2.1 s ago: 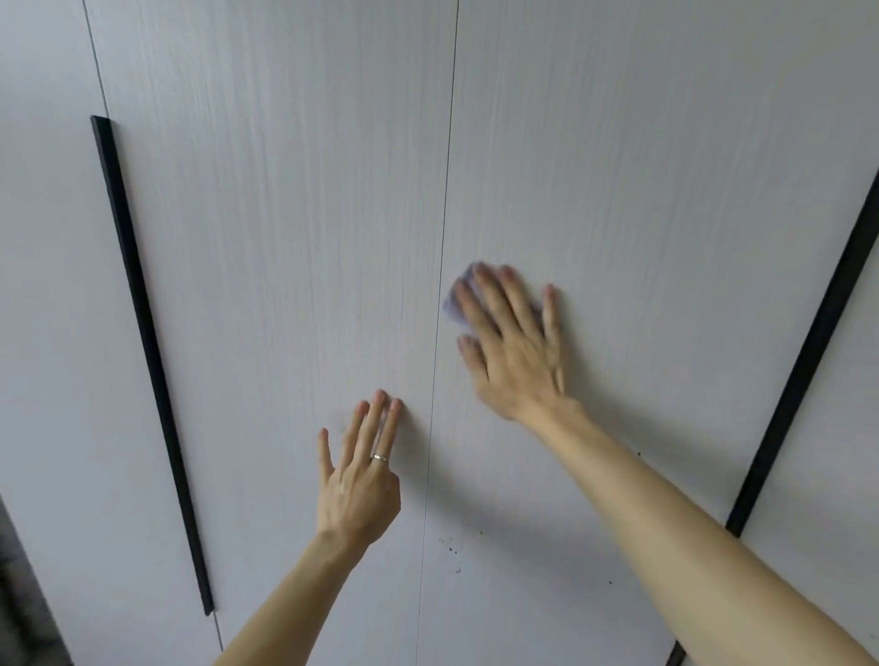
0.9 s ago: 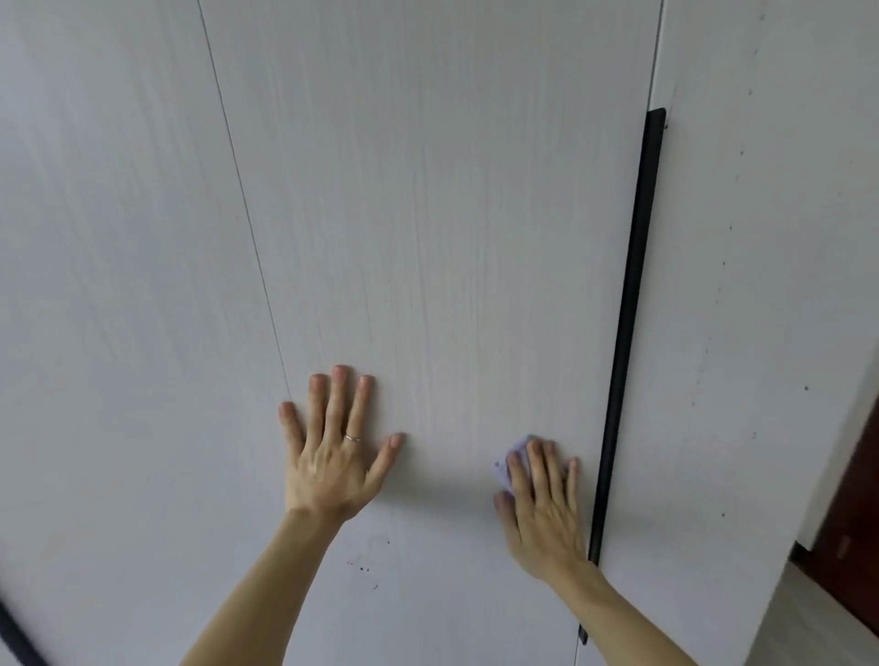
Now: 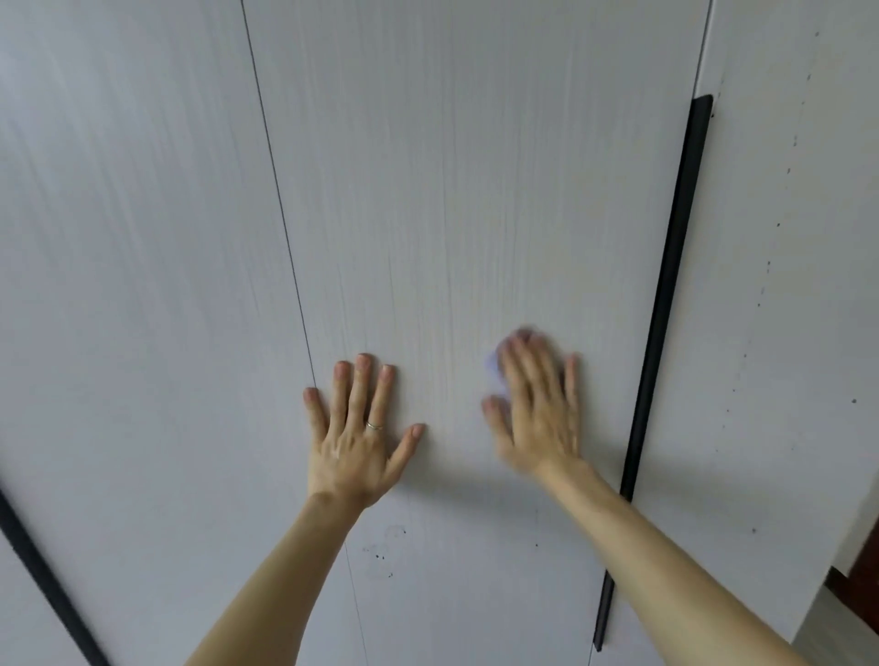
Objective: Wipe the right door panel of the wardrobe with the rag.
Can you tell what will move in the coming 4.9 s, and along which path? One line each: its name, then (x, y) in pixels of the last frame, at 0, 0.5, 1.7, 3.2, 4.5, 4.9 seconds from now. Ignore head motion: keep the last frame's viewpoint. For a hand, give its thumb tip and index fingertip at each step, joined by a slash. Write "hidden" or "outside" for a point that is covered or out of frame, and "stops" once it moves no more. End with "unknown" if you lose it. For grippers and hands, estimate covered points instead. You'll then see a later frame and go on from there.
small lavender rag: (508, 364) (491, 339) (519, 203) (361, 467) (452, 582) (495, 492)
left hand: (414, 425)/(378, 363) (413, 426)/(378, 362) (378, 430)/(371, 373) (310, 566)/(291, 536) (400, 583)/(390, 549) (401, 583)/(390, 548)
right hand: (489, 389)/(507, 333) (485, 369)/(487, 323) (513, 213)/(554, 165) (357, 475)/(373, 435) (450, 589)/(457, 555) (492, 505)/(516, 471)

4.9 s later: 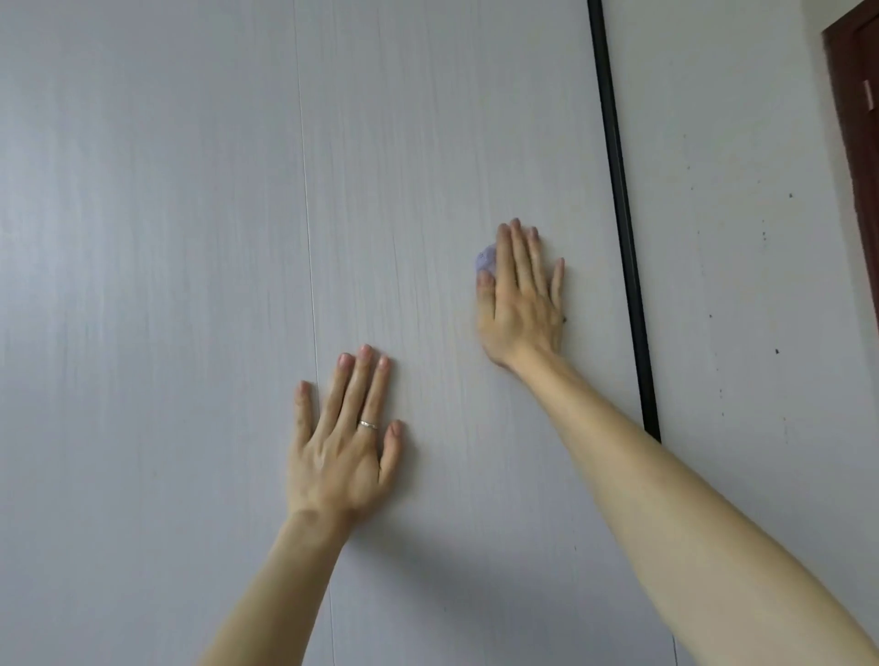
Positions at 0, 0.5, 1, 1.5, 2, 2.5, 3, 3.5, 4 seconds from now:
small lavender rag: (494, 264) (556, 260) (558, 337) (542, 363) (583, 387) (591, 311) (584, 344) (616, 429) (585, 577)
left hand: (388, 420)/(373, 360) (389, 420)/(372, 358) (390, 422)/(372, 358) (388, 421)/(370, 360) (391, 422)/(371, 359) (390, 425)/(370, 364) (390, 426)/(370, 363) (388, 422)/(372, 361) (369, 586)/(361, 522)
right hand: (493, 271)/(513, 230) (554, 268)/(573, 232) (559, 347)/(578, 310) (535, 376)/(565, 342) (579, 401)/(582, 363) (592, 328)/(582, 289) (564, 350)/(586, 317) (571, 429)/(608, 387) (543, 599)/(565, 545)

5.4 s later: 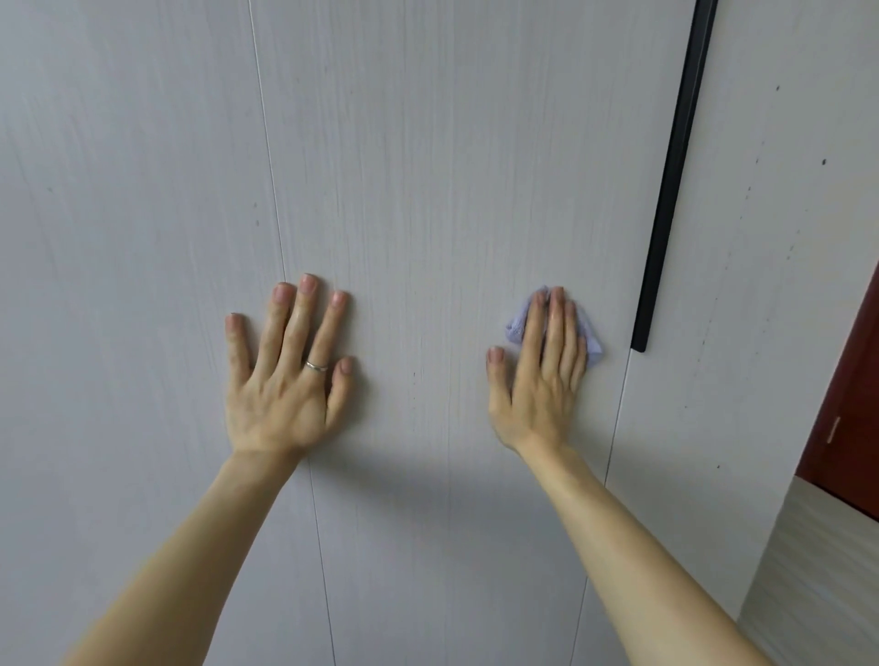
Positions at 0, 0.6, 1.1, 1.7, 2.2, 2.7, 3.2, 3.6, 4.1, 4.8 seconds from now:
small lavender rag: (552, 327) (528, 377) (485, 290) (437, 376) (383, 237) (300, 128) (249, 131) (94, 331) outside (482, 337)
left hand: (339, 353)/(326, 295) (341, 353)/(327, 294) (342, 352)/(328, 293) (341, 353)/(326, 289) (296, 392)/(253, 322) (246, 402)/(197, 336) (153, 402)/(73, 324) (14, 439)/outside outside (319, 496)/(304, 430)
right hand: (502, 340)/(546, 297) (474, 404)/(515, 351) (438, 327)/(449, 268) (396, 422)/(394, 358) (337, 286)/(345, 212) (251, 186)/(244, 94) (194, 187)/(181, 96) (65, 393)/(1, 327) outside (427, 358)/(462, 305)

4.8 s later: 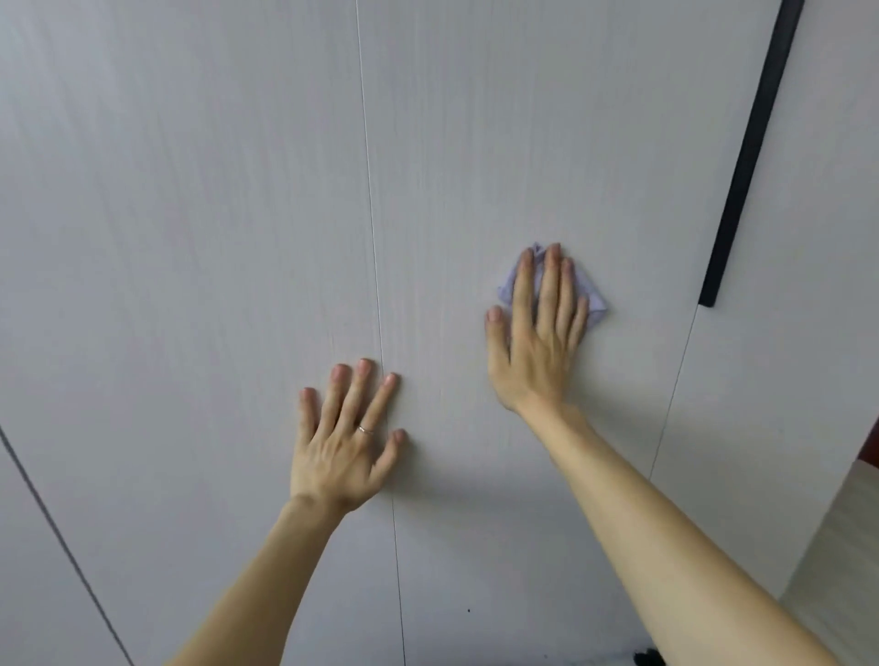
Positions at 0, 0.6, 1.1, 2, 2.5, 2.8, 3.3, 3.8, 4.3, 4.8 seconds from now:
small lavender rag: (551, 287) (474, 336) (420, 556) (446, 528) (505, 525) (542, 480) (584, 481) (611, 447) (558, 577) (514, 595)
left hand: (393, 431)/(382, 370) (376, 438)/(354, 385) (321, 562)/(301, 515) (360, 545)/(356, 487) (423, 514)/(407, 460) (438, 530)/(404, 460) (430, 539)/(413, 462) (437, 523)/(443, 459) (395, 612)/(417, 547) (397, 643)/(380, 581)
right hand: (497, 307)/(531, 257) (423, 363)/(439, 311) (396, 590)/(380, 551) (431, 566)/(405, 535) (467, 555)/(472, 510) (510, 511)/(513, 463) (533, 513)/(573, 454) (574, 448)/(605, 412) (565, 569)/(583, 567) (518, 591)/(519, 575)

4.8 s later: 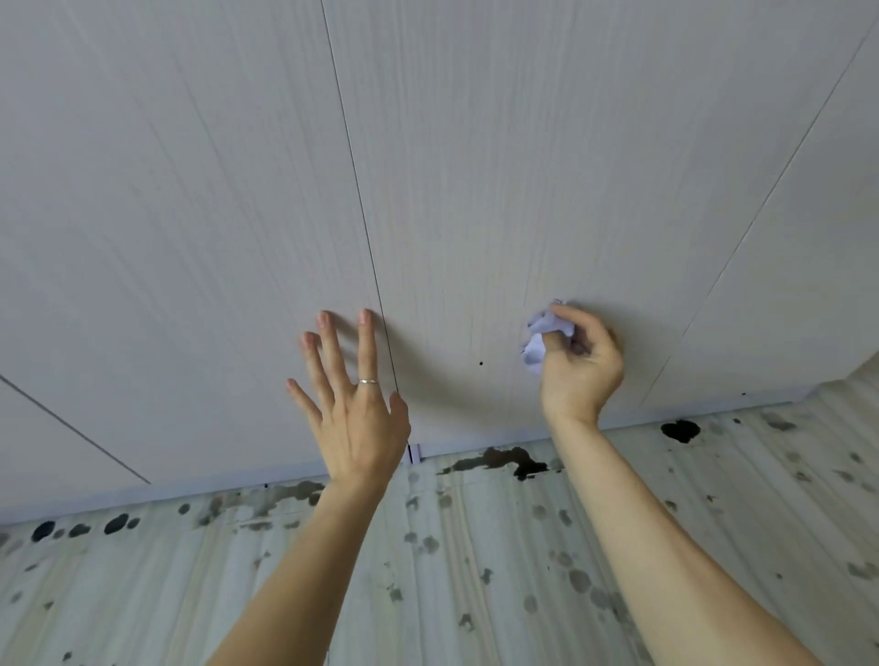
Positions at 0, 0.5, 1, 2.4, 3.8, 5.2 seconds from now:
small lavender rag: (548, 336) (486, 419) (497, 338) (586, 361) (522, 432) (438, 461)
left hand: (389, 397)/(356, 316) (391, 417)/(360, 337) (390, 420)/(359, 341) (443, 432)/(418, 349) (432, 444)/(422, 354) (386, 455)/(413, 367)
right hand: (553, 335)/(559, 307) (498, 426)/(478, 419) (512, 345)/(494, 344) (594, 372)/(590, 350) (520, 444)/(525, 424) (455, 455)/(456, 452)

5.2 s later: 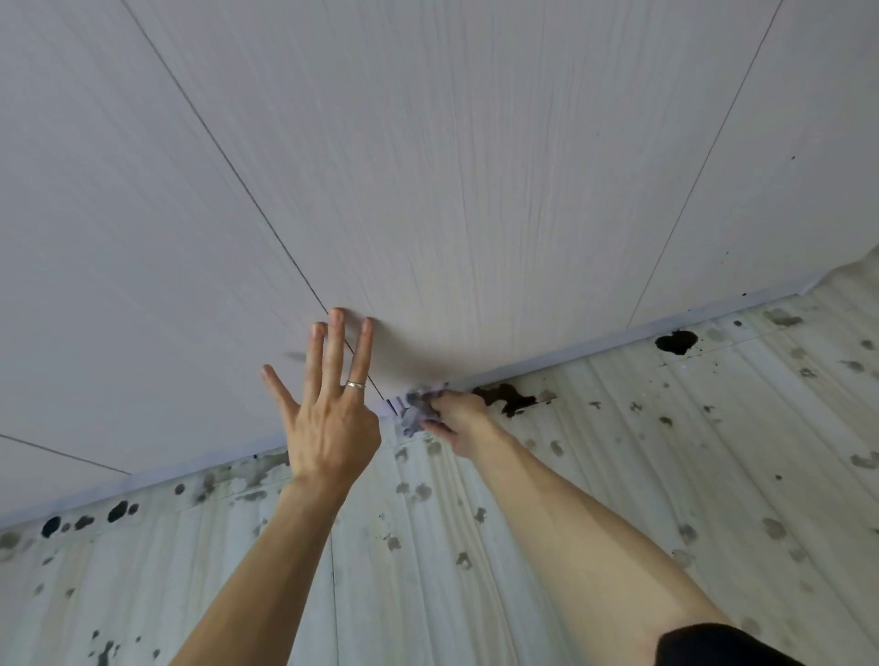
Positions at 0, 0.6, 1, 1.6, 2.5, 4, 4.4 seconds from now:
small lavender rag: (418, 409) (515, 345) (462, 376) (380, 399) (514, 368) (374, 290) (410, 379)
left hand: (351, 416)/(358, 321) (342, 421)/(323, 326) (329, 424)/(321, 330) (298, 434)/(319, 337) (323, 429)/(325, 334) (305, 451)/(296, 353) (305, 453)/(294, 353)
right hand: (432, 401)/(436, 397) (518, 343)/(531, 335) (464, 380)/(470, 367) (391, 403)/(378, 393) (528, 374)/(525, 358) (384, 284)/(361, 282) (426, 399)/(400, 384)

